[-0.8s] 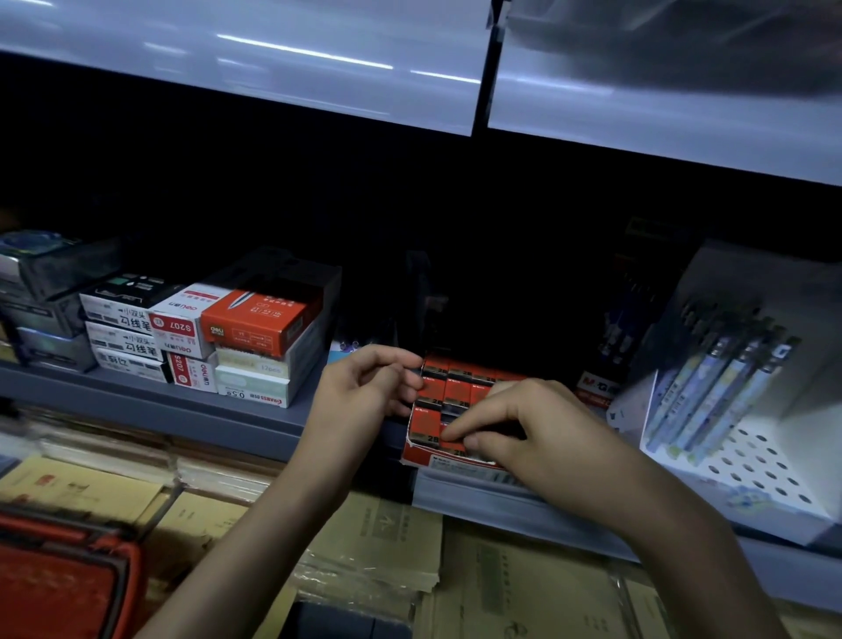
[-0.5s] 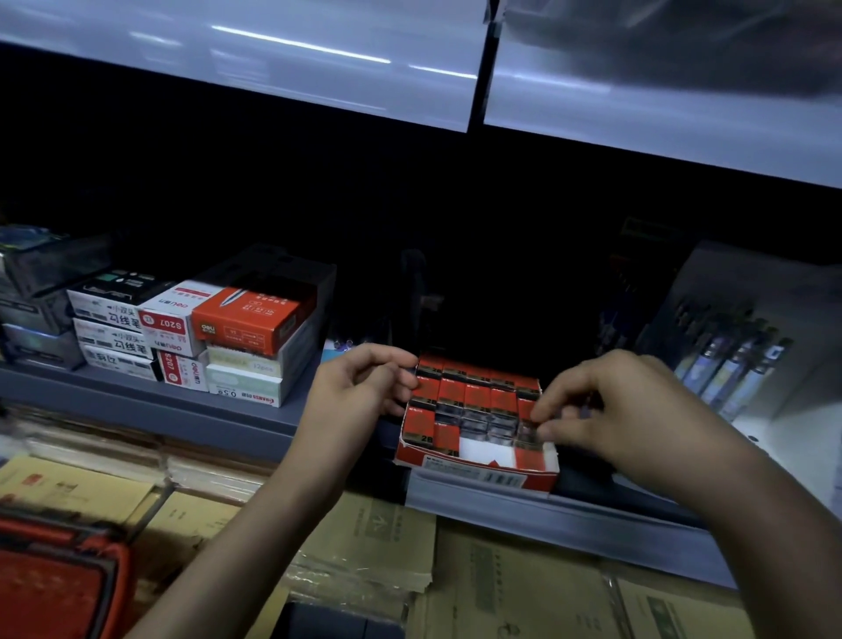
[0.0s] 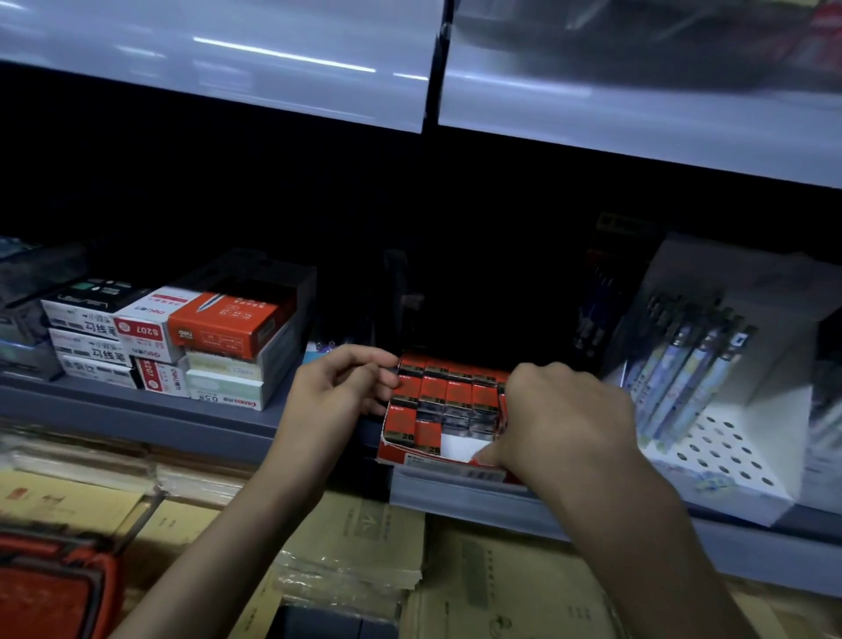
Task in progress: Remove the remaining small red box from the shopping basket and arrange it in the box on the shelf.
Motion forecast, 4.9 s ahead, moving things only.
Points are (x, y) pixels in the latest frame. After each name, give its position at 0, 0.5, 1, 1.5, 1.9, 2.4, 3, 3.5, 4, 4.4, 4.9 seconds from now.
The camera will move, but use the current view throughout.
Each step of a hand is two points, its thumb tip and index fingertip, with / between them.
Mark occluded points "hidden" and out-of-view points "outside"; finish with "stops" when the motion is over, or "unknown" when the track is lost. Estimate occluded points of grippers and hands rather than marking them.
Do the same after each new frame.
small red box: (500, 444) (493, 439) (441, 395) (431, 427) (432, 430) (431, 427) (431, 425) (455, 402) (430, 430) stops
right hand: (481, 452)/(516, 413) (496, 435)/(519, 431) (437, 390)/(457, 401) (443, 427)/(423, 416) (433, 454)/(424, 421) (423, 428)/(432, 415) (406, 433)/(452, 439) (468, 399)/(463, 375) (424, 432)/(431, 414) (434, 442)/(422, 427) (444, 459)/(417, 417)

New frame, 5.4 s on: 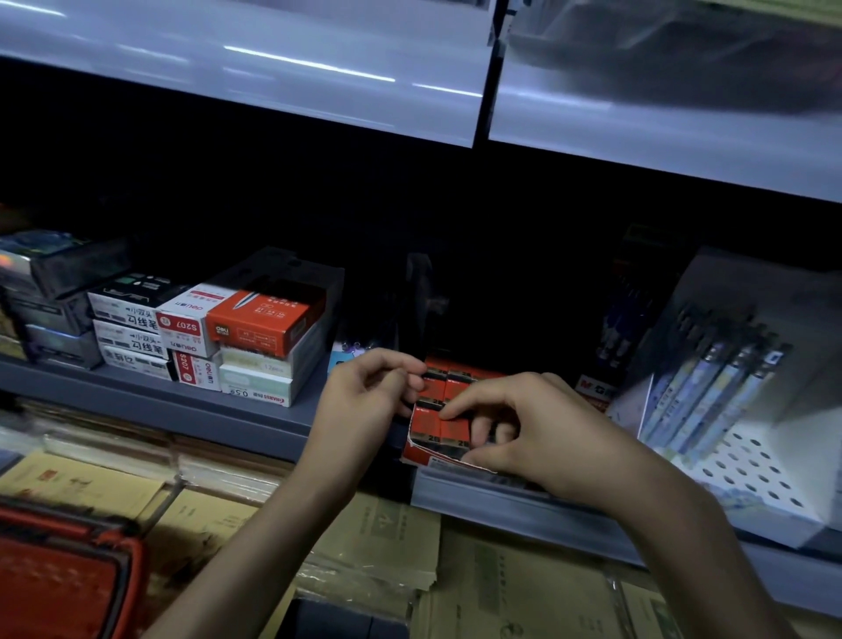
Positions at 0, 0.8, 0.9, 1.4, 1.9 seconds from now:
left hand: (397, 375)/(421, 371) (399, 374)/(421, 372) (398, 374)/(421, 373) (413, 388)/(435, 379) (464, 481)/(445, 379)
right hand: (460, 460)/(440, 417) (464, 448)/(457, 426) (486, 437)/(478, 419) (522, 418)/(528, 401) (527, 430)/(549, 417)

